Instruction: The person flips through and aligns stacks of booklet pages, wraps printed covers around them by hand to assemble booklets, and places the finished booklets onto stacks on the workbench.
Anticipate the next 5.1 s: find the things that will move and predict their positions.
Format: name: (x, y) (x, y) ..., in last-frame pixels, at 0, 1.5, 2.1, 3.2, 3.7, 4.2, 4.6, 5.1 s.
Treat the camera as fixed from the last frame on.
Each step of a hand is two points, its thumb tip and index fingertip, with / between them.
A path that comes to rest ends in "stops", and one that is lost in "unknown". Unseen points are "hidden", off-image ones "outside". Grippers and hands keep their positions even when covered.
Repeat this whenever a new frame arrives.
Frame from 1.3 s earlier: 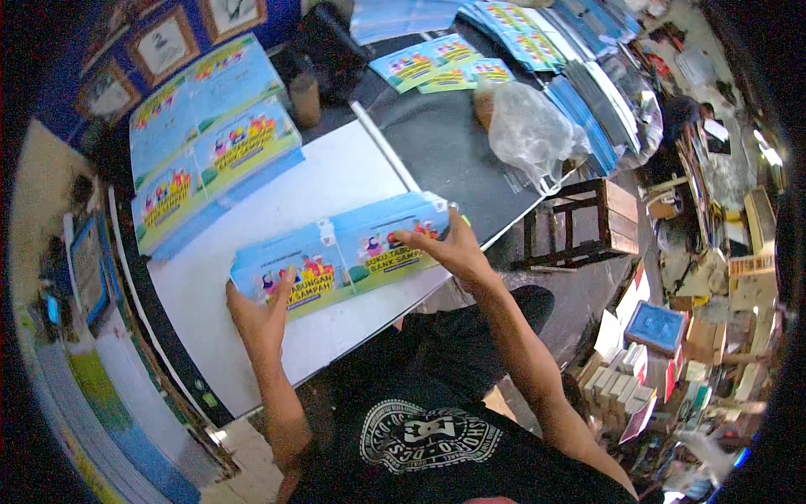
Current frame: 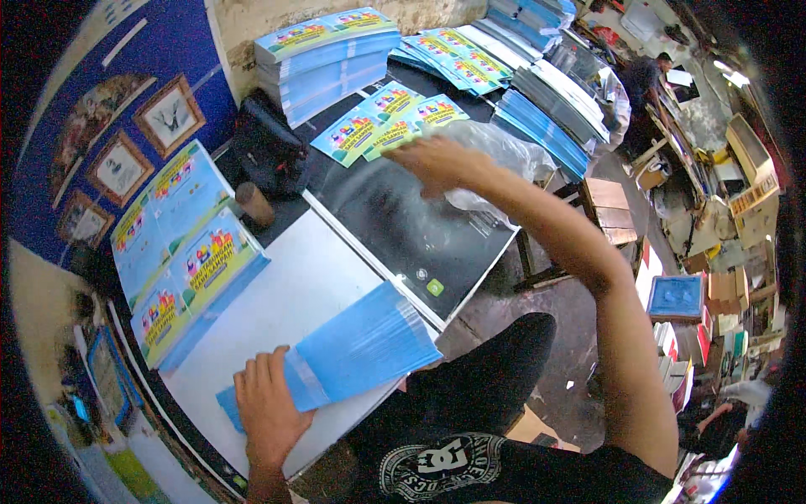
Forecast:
thick stack of blue booklets: (330, 357) (294, 314) (292, 325) (286, 310) (329, 352) (337, 366) (354, 363) (365, 352)
few loose colorful booklets: (388, 122) (370, 343) (359, 317) hidden hidden hidden hidden hidden
left hand: (311, 402)/(282, 349) (296, 376)/(271, 358) (300, 356)/(252, 330) (287, 360)/(253, 321) (322, 374)/(303, 336) (272, 424)/(233, 392) (297, 406)/(223, 380) (325, 398)/(275, 369)
right hand: (427, 194)/(384, 151) (356, 383)/(328, 382) (357, 387)/(354, 340) (395, 325)/(398, 277) (370, 341)/(347, 293) (431, 355)/(409, 310) (423, 361)/(425, 281) (443, 349)/(438, 292)

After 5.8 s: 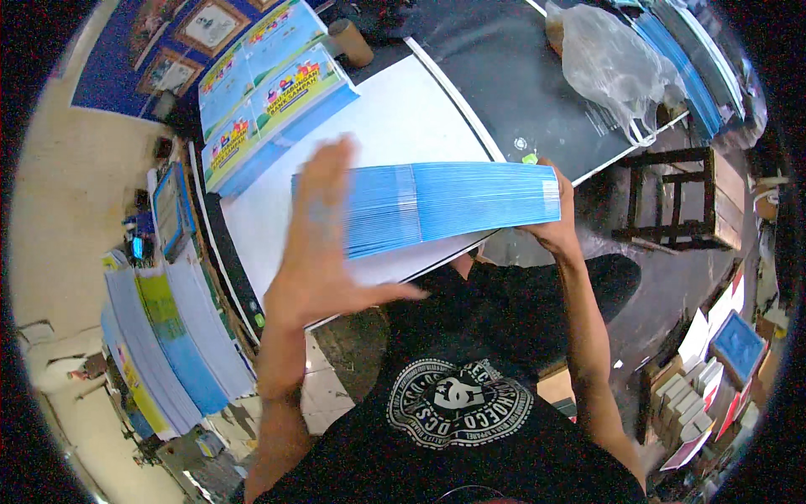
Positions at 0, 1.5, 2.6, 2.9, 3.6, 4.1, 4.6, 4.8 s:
thick stack of blue booklets: (416, 205) (420, 203) (432, 191) (423, 189) (425, 187) (434, 191) (427, 190) (422, 189)
left hand: (413, 279)/(357, 146) (420, 219)/(421, 188) (416, 211)/(421, 178) (413, 206)/(421, 174) (418, 205)/(424, 173) (418, 209)/(424, 175) (410, 210)/(413, 174) (377, 212)/(372, 183)
right hand: (503, 215)/(525, 184) (453, 213)/(449, 200) (482, 197)/(480, 171) (496, 196)/(496, 175) (527, 204)/(532, 178) (544, 204)/(546, 176) stops

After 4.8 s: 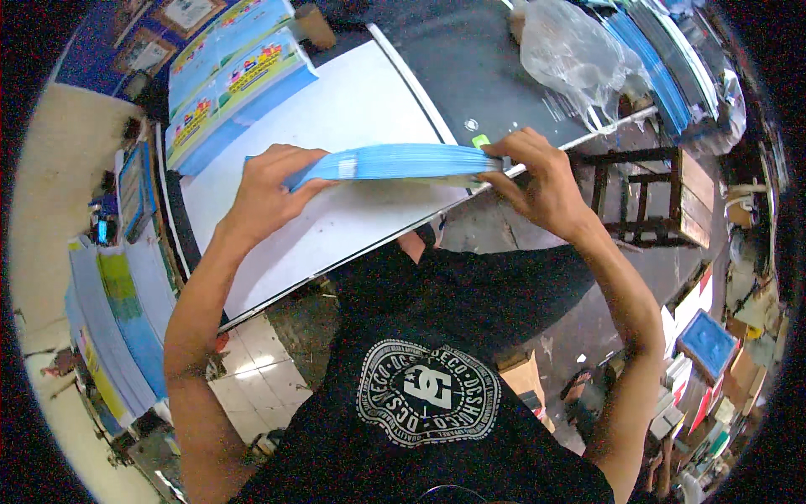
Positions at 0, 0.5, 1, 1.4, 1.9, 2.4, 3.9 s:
thick stack of blue booklets: (368, 163) (362, 165) (367, 169) (364, 176) (370, 174) (364, 159) (376, 184)
left hand: (323, 185)/(321, 157) (299, 192)/(289, 169) (274, 209)/(269, 186) (272, 216)/(259, 169) (293, 219)/(242, 174) (298, 208)/(268, 175) (374, 195)/(378, 166)
right hand: (488, 178)/(491, 155) (494, 176)/(495, 152) (500, 172)/(497, 141) (497, 192)/(466, 157) (463, 199)/(506, 139) (472, 165)/(474, 144) outside

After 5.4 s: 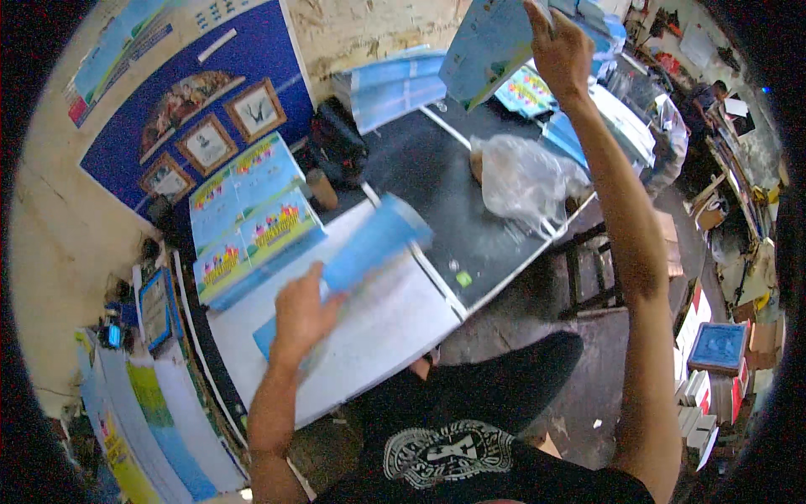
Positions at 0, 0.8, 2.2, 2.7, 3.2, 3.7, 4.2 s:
thick stack of blue booklets: (338, 272) (324, 262) (347, 307) (361, 316) (351, 321) (359, 330) (357, 333)
small batch of blue illustrated booklets: (489, 48) (371, 277) hidden hidden hidden hidden hidden
left hand: (341, 298)/(322, 268) (348, 270)/(312, 263) (360, 329)/(321, 280) (376, 342)/(344, 275) (354, 349)/(332, 308) (350, 352)/(340, 319) (308, 364)/(293, 331)
right hand: (518, 13)/(533, 21) (358, 369)/(358, 340) (450, 245)/(421, 229) (375, 324)/(371, 253) (403, 324)/(400, 294) (440, 324)/(425, 294) (449, 327)/(432, 298)

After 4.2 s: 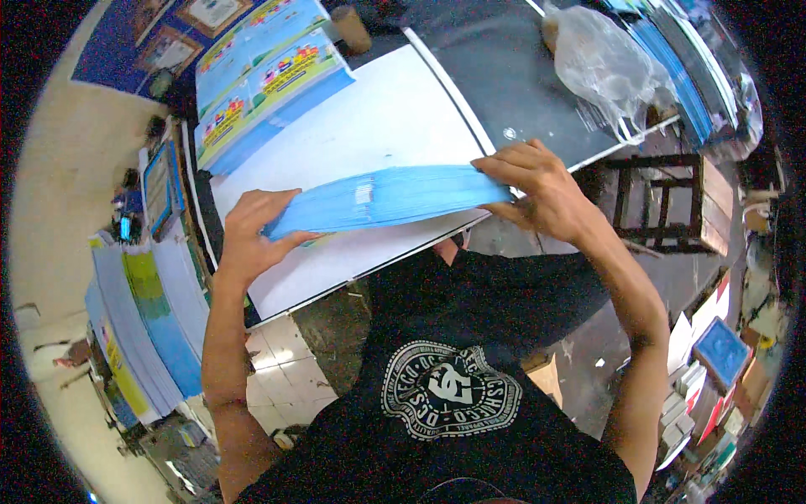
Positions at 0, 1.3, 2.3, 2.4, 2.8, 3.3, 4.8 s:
thick stack of blue booklets: (375, 197) (377, 167) (394, 192) (392, 190) (360, 185) (364, 178) (395, 181)
left hand: (312, 233)/(297, 191) (293, 232)/(268, 195) (365, 259)/(334, 138) (352, 249)/(335, 146) (357, 231)/(346, 139) (366, 213)/(342, 164) (390, 206)/(370, 133)
right hand: (494, 208)/(479, 165) (447, 205)/(467, 124) (468, 214)/(472, 161) (484, 236)/(480, 151) (423, 176)/(454, 72) (440, 197)/(424, 140) (484, 247)/(497, 225)

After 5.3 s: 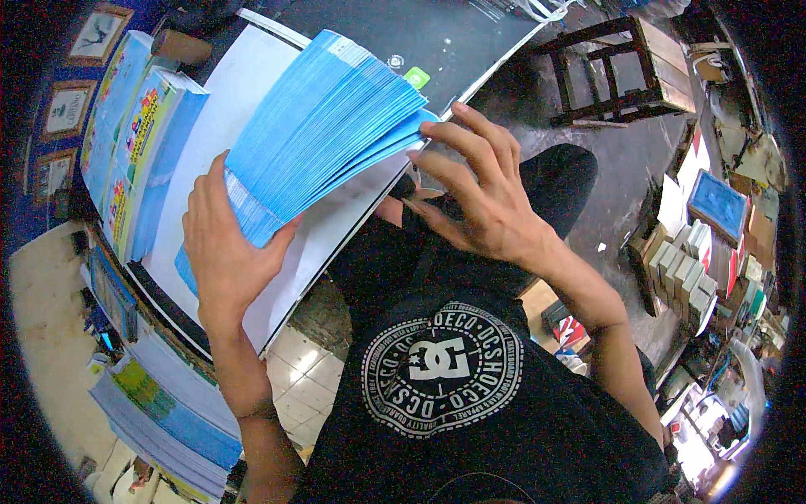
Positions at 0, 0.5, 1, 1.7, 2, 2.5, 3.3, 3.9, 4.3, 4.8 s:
thick stack of blue booklets: (277, 183) (275, 179) (267, 166) (329, 152) (247, 170) (277, 175) (276, 176) (272, 178) stops
left hand: (289, 212)/(226, 151) (285, 212)/(224, 147) (247, 208)/(196, 156) unknown
right hand: (419, 201)/(410, 158) (415, 190)/(410, 137) (384, 207)/(393, 150) (385, 211)/(402, 151) (374, 215)/(386, 151) (400, 204)/(406, 135) (405, 196)/(413, 135) (391, 207)/(400, 166) (395, 206)/(400, 163) (397, 194)/(401, 171)

